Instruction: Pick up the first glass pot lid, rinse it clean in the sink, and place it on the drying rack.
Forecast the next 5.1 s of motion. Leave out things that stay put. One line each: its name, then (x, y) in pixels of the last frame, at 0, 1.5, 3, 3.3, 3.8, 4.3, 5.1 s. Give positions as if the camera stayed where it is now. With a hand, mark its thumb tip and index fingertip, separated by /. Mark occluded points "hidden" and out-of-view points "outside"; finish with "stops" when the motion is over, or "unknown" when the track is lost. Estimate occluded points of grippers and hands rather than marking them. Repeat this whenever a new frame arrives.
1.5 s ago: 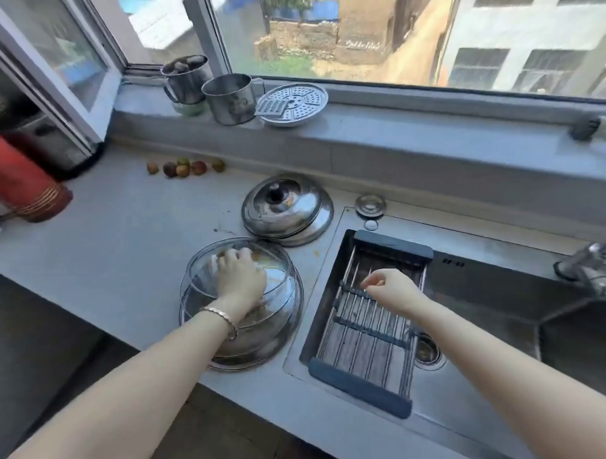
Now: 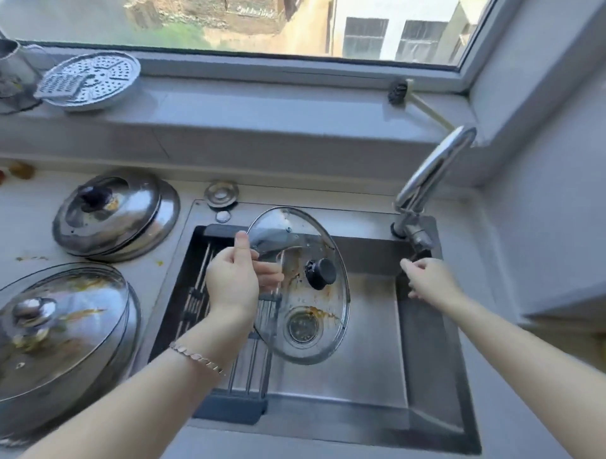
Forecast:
small glass lid with black knob: (299, 285) (368, 283) (335, 259) (342, 260) (362, 287) (373, 300) (384, 285)
chrome faucet handle: (420, 242) (429, 230) (433, 241) stops
left hand: (238, 231)/(257, 254) (315, 228)/(330, 251) (266, 244)/(298, 261) (276, 244)/(307, 261) (290, 248)/(313, 278) (302, 248)/(315, 283) (313, 231)/(337, 258)
right hand: (402, 261)/(408, 282) (403, 226)/(413, 230) (359, 273)/(368, 241) (359, 270)/(383, 245) (388, 239)/(381, 220) (382, 265)/(368, 236) (324, 226)/(326, 198)

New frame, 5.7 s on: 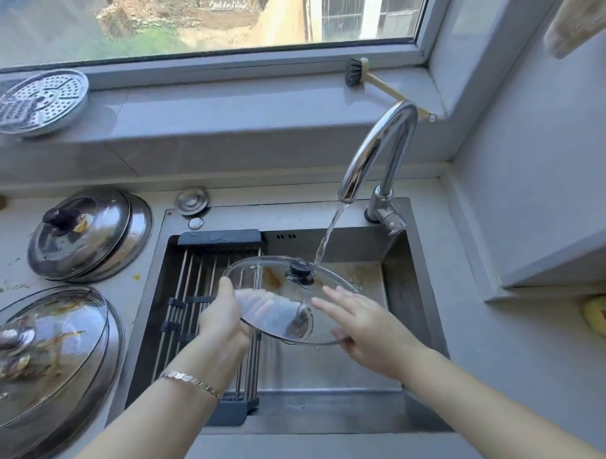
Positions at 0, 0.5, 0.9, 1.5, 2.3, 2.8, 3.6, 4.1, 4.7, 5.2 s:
small glass lid with black knob: (294, 299) (358, 318) (334, 287) (330, 283) (332, 287) (310, 260) (277, 280) (307, 288) (317, 293) (335, 284)
left hand: (229, 274)/(251, 287) (342, 332)/(329, 283) (284, 272)/(294, 281) (265, 271)/(279, 279) (265, 268)/(280, 283) (243, 247)/(260, 261) (246, 234)/(244, 250) (252, 264)/(262, 280) (262, 259)/(269, 272) (281, 252)/(287, 269)
right hand: (338, 342)/(315, 299) (334, 272)/(321, 269) (328, 247)/(342, 219) (289, 304)/(286, 269) (329, 252)/(350, 225) (274, 305)/(254, 278) (306, 309)/(318, 276) (267, 309)/(267, 264) (304, 252)/(320, 219) (302, 232)/(323, 199)

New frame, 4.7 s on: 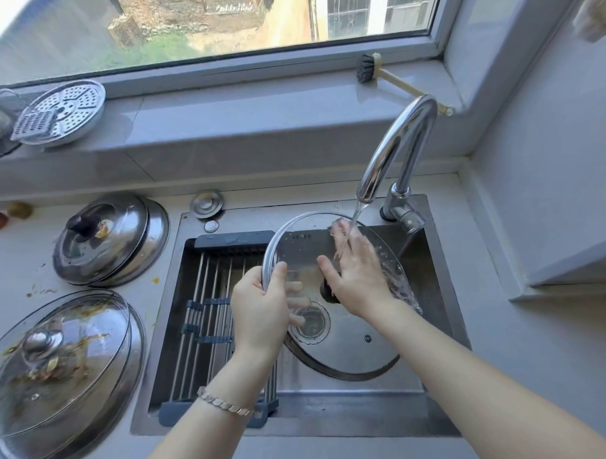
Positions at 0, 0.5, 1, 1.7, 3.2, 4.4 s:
small glass lid with black knob: (337, 295) (355, 286) (314, 257) (352, 310) (346, 315) (312, 292)
left hand: (280, 261)/(288, 274) (300, 254)/(306, 271) (252, 240)/(264, 255) (286, 281)/(300, 291) (302, 266)/(312, 272) (267, 277)/(269, 287)
right hand: (322, 253)/(336, 219) (320, 233)/(340, 199) (312, 344)/(287, 309) (406, 269)/(397, 277) (392, 304)/(381, 311) (381, 237)/(385, 227)

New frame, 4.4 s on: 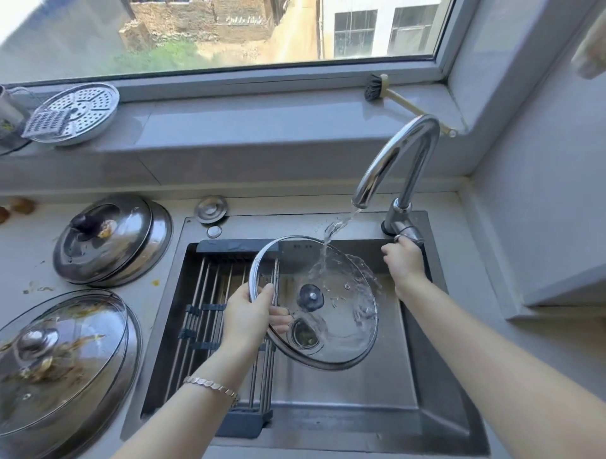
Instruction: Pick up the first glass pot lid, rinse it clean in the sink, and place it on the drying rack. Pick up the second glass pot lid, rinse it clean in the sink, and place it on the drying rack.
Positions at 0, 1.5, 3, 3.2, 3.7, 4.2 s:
small glass lid with black knob: (313, 302) (332, 330) (244, 313) (235, 315) stops
large glass lid with steel knob: (44, 357) (44, 357) (44, 357) (44, 357) (40, 363) (202, 351)
left hand: (271, 285)/(272, 295) (195, 369)/(198, 364) (171, 335)/(181, 318) (111, 311)/(116, 304) (41, 333)/(41, 332) (191, 315)/(184, 315)
right hand: (383, 251)/(387, 241) (336, 298)/(332, 301) (257, 292)/(275, 273) (217, 296)/(231, 282) (201, 342)/(212, 330) (250, 294)/(241, 310)

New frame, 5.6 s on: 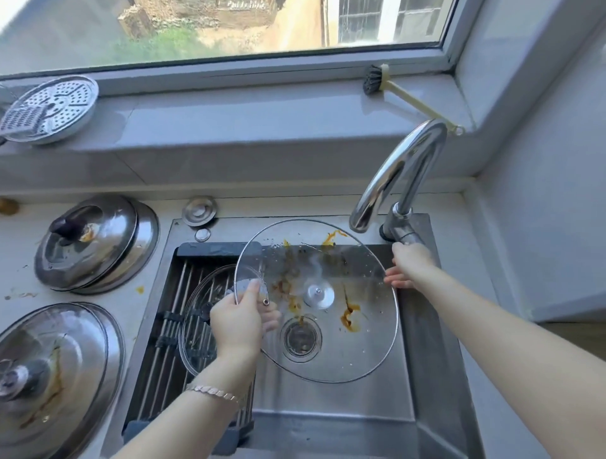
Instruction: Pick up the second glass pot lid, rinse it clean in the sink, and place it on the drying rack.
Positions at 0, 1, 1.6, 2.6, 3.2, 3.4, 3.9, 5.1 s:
large glass lid with steel knob: (317, 299) (334, 304) (337, 321) (304, 310) (336, 341) (337, 341) (337, 341) (289, 275)
left hand: (257, 281)/(263, 299) (265, 276)/(278, 301) (245, 286)/(274, 316) (212, 298)/(244, 327) (240, 308)/(267, 340) (242, 304)/(269, 336) (245, 305)/(270, 338) (196, 253)/(231, 285)
right hand: (394, 246)/(390, 255) (328, 269)/(349, 238) (290, 334)/(296, 275) (312, 338)/(321, 286) (323, 290)/(339, 248) (312, 311)/(321, 261) (313, 288)/(342, 242) (302, 361)/(292, 317)

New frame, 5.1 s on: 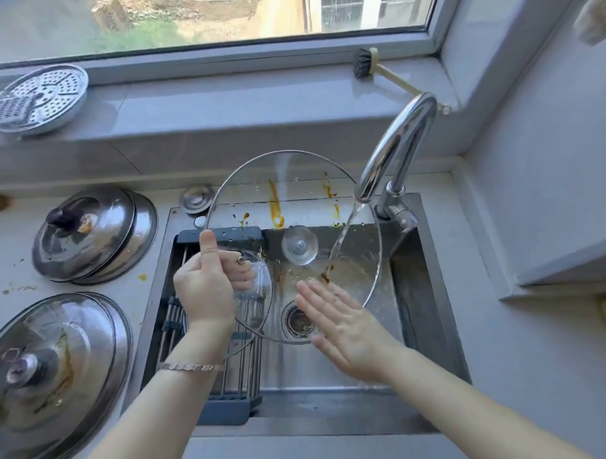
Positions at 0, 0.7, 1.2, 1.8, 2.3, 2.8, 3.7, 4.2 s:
large glass lid with steel knob: (294, 246) (333, 281) (318, 259) (381, 319) (347, 289) (332, 285) (313, 267) (301, 255)
left hand: (206, 227)/(240, 257) (262, 233)/(284, 275) (245, 226)/(273, 264) (340, 284)/(306, 285) (310, 252)/(333, 266) (283, 245)/(314, 267) (240, 240)/(279, 252) (227, 246)/(270, 251)
right hand: (310, 327)/(297, 288) (333, 229)/(364, 209) (276, 333)/(271, 278) (383, 300)/(376, 304) (323, 245)/(341, 191) (299, 222)/(322, 195) (271, 299)/(264, 266) (304, 268)/(341, 242)

